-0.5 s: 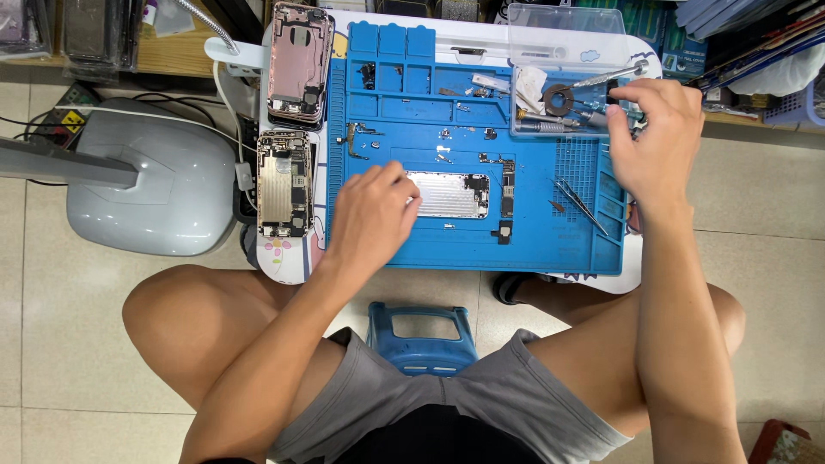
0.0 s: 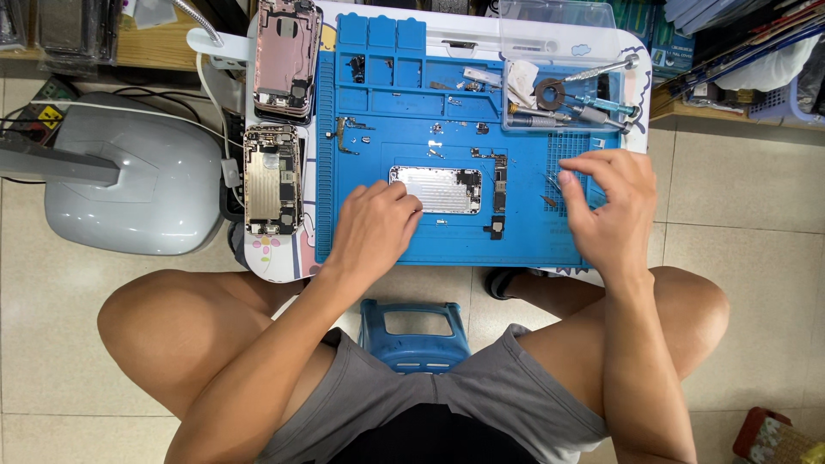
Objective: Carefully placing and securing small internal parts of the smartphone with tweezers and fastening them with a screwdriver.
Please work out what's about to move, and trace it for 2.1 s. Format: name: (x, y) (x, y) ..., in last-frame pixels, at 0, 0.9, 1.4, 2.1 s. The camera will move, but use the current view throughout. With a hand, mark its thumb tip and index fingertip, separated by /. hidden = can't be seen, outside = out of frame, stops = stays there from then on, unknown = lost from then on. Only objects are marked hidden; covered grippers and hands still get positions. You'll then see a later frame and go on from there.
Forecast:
tiny silver phone part: (442, 222) hidden hidden (468, 192)
left hand: (415, 212)/(414, 216) (435, 216)/(436, 220) (437, 214)/(440, 216) (466, 195)/(464, 192)
right hand: (566, 171)/(560, 166) (549, 173)/(546, 170) (567, 182)/(567, 178) (566, 193)/(567, 183)

